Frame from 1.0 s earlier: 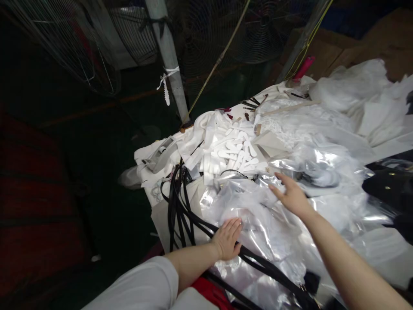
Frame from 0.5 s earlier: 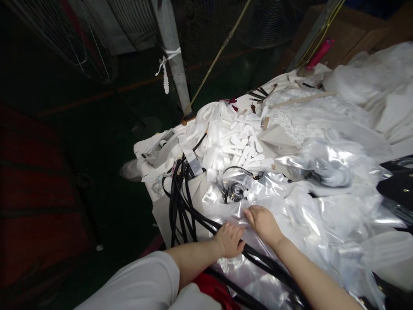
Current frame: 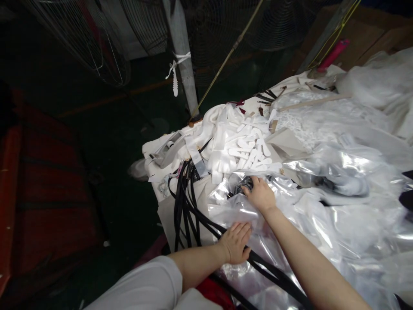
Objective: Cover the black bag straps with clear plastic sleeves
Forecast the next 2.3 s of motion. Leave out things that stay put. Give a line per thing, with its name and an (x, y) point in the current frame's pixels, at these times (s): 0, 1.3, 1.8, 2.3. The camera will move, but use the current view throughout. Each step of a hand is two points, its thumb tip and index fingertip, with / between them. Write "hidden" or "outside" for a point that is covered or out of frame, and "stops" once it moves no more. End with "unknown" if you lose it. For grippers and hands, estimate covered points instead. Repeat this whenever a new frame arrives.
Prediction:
coiled black strap in clear plastic: (245, 184) (296, 169) (310, 186) hidden
right hand: (244, 187)/(250, 182) (299, 161)/(299, 161) (315, 181)/(315, 182) unknown

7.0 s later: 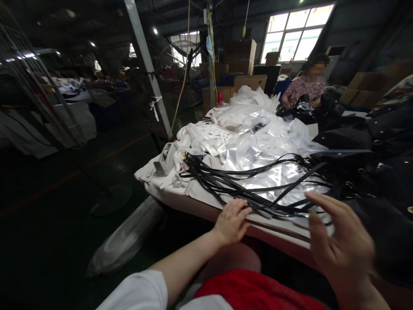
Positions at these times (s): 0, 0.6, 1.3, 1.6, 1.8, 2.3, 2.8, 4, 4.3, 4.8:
clear plastic sleeve: hidden hidden hidden hidden (276, 179) (284, 189) (294, 213) (304, 243) (294, 257) (278, 280)
clear plastic sleeve: hidden hidden hidden hidden hidden hidden hidden (290, 197) (289, 200) (290, 217)
left hand: (246, 227)/(251, 214) (235, 181)/(236, 175) (235, 182)/(237, 176) (234, 181)/(236, 176) (234, 182)/(236, 176) (233, 182)/(235, 176) (242, 189)/(247, 175) (309, 239)/(321, 249) (296, 184)/(303, 190) (311, 209)/(319, 214)
right hand: (298, 204)/(296, 194) (271, 183)/(274, 186) (249, 204)/(248, 194) (275, 183)/(273, 181) (273, 183)/(271, 186) (285, 188)/(288, 196) (307, 209)/(304, 214) (303, 262)/(295, 263) (301, 299)/(293, 300) (316, 278)/(315, 275)

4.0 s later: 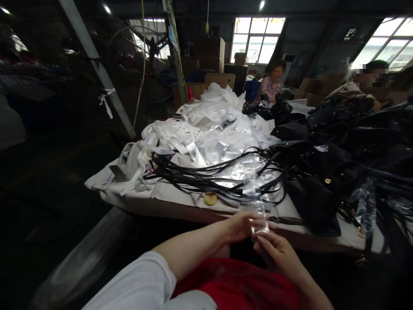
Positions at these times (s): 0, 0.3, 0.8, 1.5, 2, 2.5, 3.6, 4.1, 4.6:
clear plastic sleeve: (258, 222) (252, 236) (245, 259) (264, 255) (270, 253) (265, 261) (237, 241) (223, 244) (223, 246)
clear plastic sleeve: (251, 185) (248, 188) (248, 204) (247, 192) stops
black bag strap with gold buckle: hidden hidden hidden hidden hidden hidden hidden (224, 189) (248, 184)
left hand: (261, 217)/(271, 224) (249, 172)/(255, 177) (255, 192)/(263, 196) (267, 267)/(268, 281) (273, 275)/(272, 274) (275, 267)/(262, 268) (240, 254)/(240, 258) (226, 252)/(220, 257) unknown
right hand: (257, 238)/(252, 241) (261, 270)/(255, 272) (273, 249)/(272, 246) (273, 243)/(264, 237) (275, 244)/(273, 250) (265, 253)/(268, 250) (234, 234)/(238, 233) (219, 181)/(216, 186) (247, 182)/(248, 184)

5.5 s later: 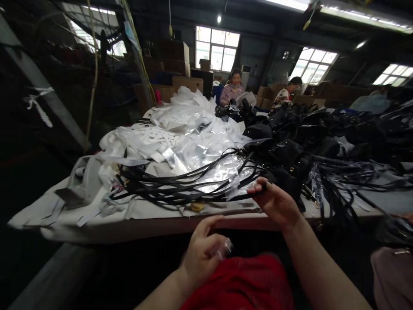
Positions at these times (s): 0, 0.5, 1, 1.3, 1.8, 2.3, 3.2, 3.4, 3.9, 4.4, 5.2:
clear plastic sleeve: (223, 249) (232, 235) (252, 245) (250, 241) (241, 235) (248, 245) (251, 230) (260, 231) (265, 228) (264, 229) hidden
black bag strap with gold buckle: (253, 193) (251, 207) (268, 228) (268, 228) (267, 229) (266, 235) (271, 217) (269, 220) (276, 216) (272, 221) (280, 212)
left hand: (226, 244)/(230, 245) (232, 243)/(229, 242) (257, 261)/(251, 260) (254, 253)/(248, 252) (248, 245)/(240, 252) (256, 258)/(255, 249) (251, 221)/(250, 236) (259, 217)/(261, 232) (263, 215)/(264, 229) (263, 216)/(263, 230) (267, 205)/(264, 216)

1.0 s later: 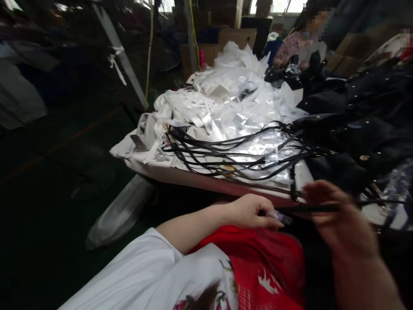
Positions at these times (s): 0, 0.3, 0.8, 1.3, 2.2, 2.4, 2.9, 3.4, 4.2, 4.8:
clear plastic sleeve: (279, 217) (276, 214) (266, 207) (273, 217) (279, 206) (291, 209) (297, 208) (295, 209) hidden hidden
black bag strap with gold buckle: (303, 208) (302, 210) (300, 210) (297, 214) (308, 201) (306, 202) (317, 201) (309, 204) (325, 198) (318, 198)
left hand: (281, 231)/(274, 229) (279, 225)/(271, 223) (272, 217)/(262, 220) (280, 229)/(279, 223) (282, 198)/(277, 211) (293, 196)/(291, 211) (300, 196)/(295, 209) (300, 197)/(294, 210) (310, 187)/(301, 198) (292, 191)/(283, 203)
right hand: (311, 197)/(297, 194) (328, 200)/(314, 205) (336, 216)/(318, 210) (313, 210)/(299, 206) (350, 196)/(331, 181) (313, 199)/(299, 187) (341, 196)/(317, 185) (320, 201)/(300, 190) (365, 189)/(337, 177) (373, 188)/(341, 175)

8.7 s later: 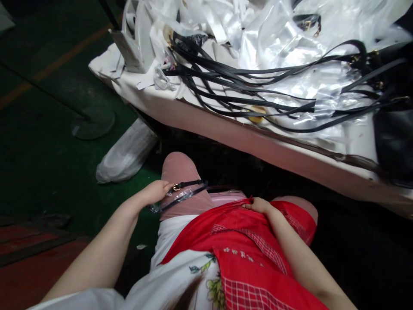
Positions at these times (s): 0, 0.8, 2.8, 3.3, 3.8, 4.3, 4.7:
clear plastic sleeve: (176, 200) (187, 196) (168, 202) (170, 227) (179, 146) (237, 214) (285, 241)
black bag strap with gold buckle: (185, 185) (186, 179) (154, 190) (156, 190) (190, 145) (291, 146) (359, 182)
black bag strap with gold clasp: hidden hidden (213, 160) (241, 151) (333, 102) (395, 35) (395, 35)
left hand: (173, 185)/(168, 194) (173, 175)/(173, 185) (142, 196)/(147, 202) (146, 188)/(153, 193) (170, 136)/(178, 152) (285, 81)/(255, 136) (339, 164)/(301, 186)
right hand: (246, 206)/(249, 205) (243, 197)/(246, 200) (195, 160)/(199, 164) (216, 173)/(213, 167) unknown

